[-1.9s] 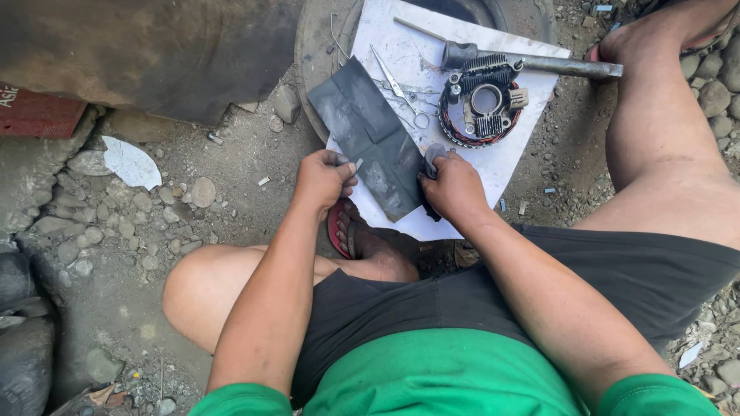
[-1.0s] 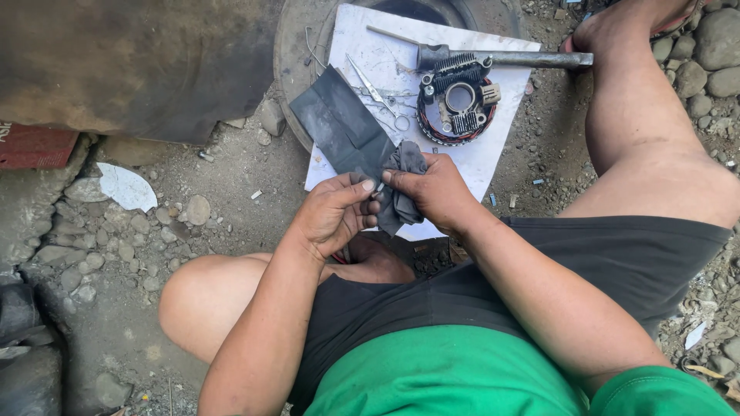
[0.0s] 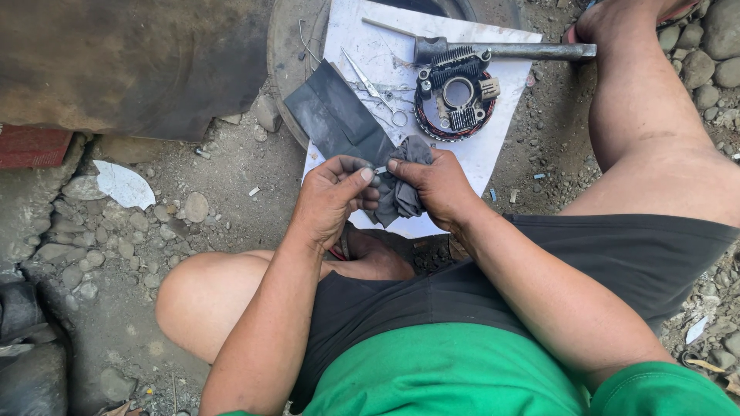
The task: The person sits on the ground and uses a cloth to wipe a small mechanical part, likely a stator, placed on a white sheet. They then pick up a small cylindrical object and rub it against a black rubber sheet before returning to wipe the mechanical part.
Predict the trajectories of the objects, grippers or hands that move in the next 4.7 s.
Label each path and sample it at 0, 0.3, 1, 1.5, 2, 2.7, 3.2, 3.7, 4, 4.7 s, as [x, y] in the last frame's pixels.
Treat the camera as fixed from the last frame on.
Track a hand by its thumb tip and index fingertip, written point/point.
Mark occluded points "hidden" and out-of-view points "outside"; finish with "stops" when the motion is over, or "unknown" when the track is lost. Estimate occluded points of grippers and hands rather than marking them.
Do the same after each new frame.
grey cloth rag: [404, 178] [398, 182] [409, 178] [410, 159] [382, 201] [405, 201] [400, 198] stops
black rectangular sheet: [341, 127] [341, 127] [341, 127] [341, 127] [343, 135] [354, 135] [352, 124] stops
left hand: [372, 175]/[368, 170] [378, 177]/[373, 168] [382, 179]/[382, 174] [344, 175]/[339, 172] [357, 184]/[352, 179] [362, 180]/[360, 175] [356, 170]/[354, 170] stops
right hand: [385, 158]/[391, 169] [382, 164]/[390, 174] [389, 160]/[394, 169] [397, 172]/[405, 181] [393, 223]/[396, 218] [414, 218]/[412, 212] [410, 215]/[408, 207] stops

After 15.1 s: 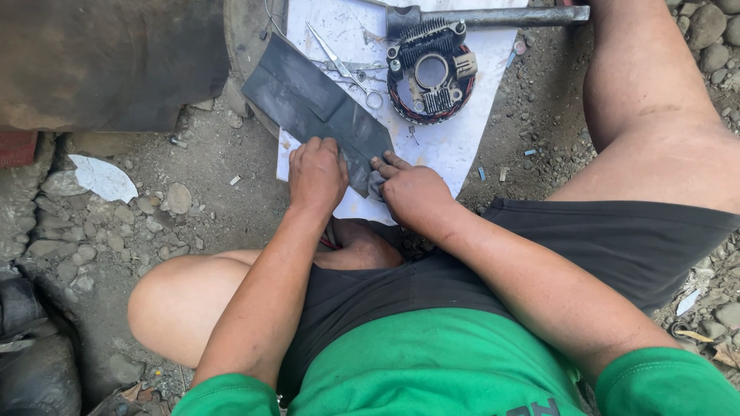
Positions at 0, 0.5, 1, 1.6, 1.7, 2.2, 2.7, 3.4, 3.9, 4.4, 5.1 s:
left hand: [343, 162]/[336, 158] [338, 164]/[331, 161] [336, 162]/[329, 160] [336, 163]/[330, 162] [335, 161]/[331, 159] [343, 162]/[335, 157] [339, 162]/[332, 159] [322, 167]/[325, 157] [327, 167]/[326, 159] [332, 163]/[331, 161] [324, 170]/[327, 162]

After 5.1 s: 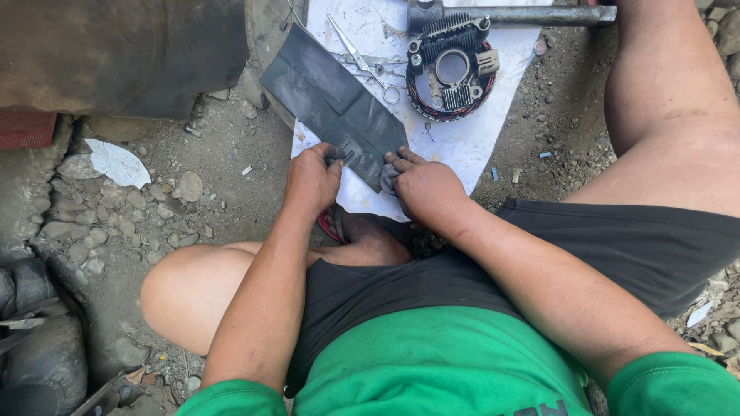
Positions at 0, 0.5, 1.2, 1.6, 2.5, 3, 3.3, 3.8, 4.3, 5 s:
left hand: [338, 162]/[341, 155] [338, 160]/[338, 155] [349, 155]/[346, 150] stops

